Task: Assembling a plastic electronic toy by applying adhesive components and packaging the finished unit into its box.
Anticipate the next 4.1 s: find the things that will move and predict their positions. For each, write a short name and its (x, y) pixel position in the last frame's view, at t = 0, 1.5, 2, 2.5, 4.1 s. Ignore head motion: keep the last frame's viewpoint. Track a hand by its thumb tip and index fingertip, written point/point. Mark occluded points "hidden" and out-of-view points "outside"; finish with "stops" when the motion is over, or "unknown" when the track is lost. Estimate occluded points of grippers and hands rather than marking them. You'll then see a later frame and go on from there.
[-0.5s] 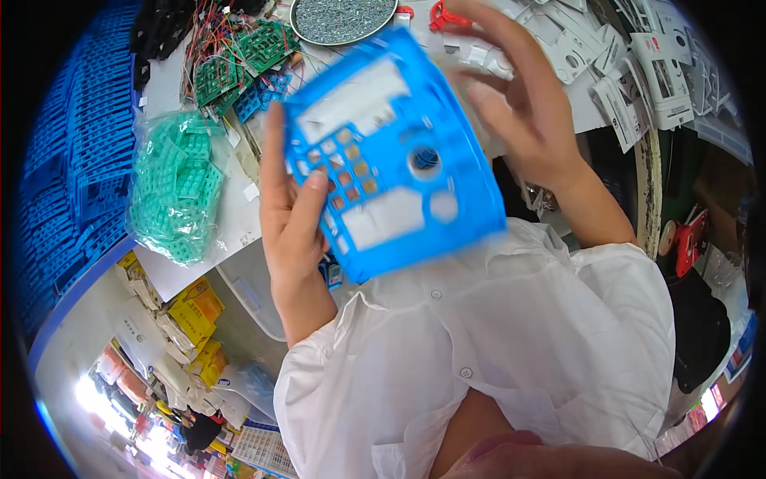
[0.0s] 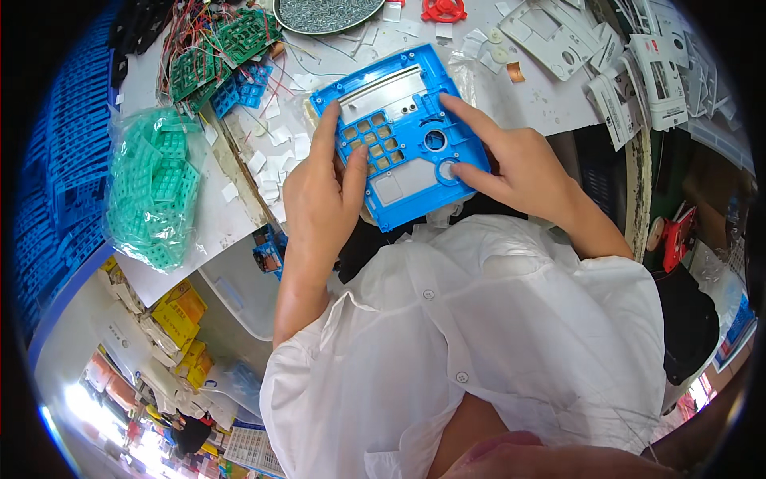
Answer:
left hand: (361, 154)/(328, 109) (384, 191)/(395, 154) (404, 202)/(408, 167) (397, 199)/(408, 166) (412, 182)/(422, 154)
right hand: (458, 171)/(449, 98) (462, 160)/(424, 99) (497, 20)/outside outside (432, 143)/(451, 136)

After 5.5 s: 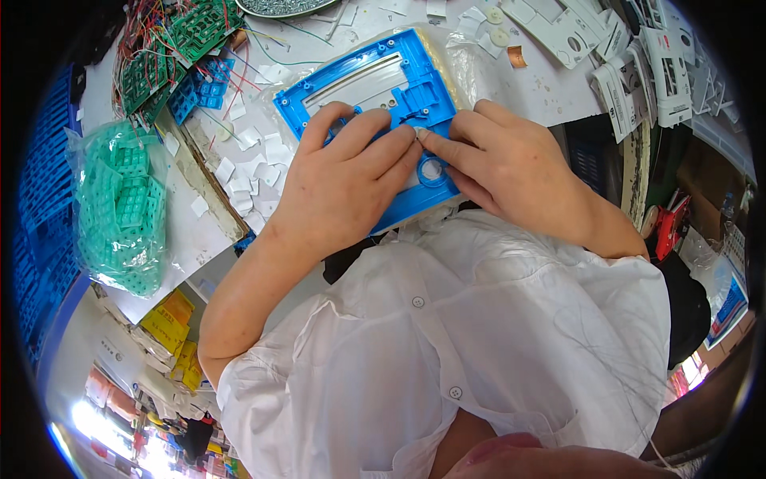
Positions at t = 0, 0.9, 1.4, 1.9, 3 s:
left hand: (388, 174)/(414, 144) (398, 181)/(416, 149) outside outside (420, 189)/(421, 148)

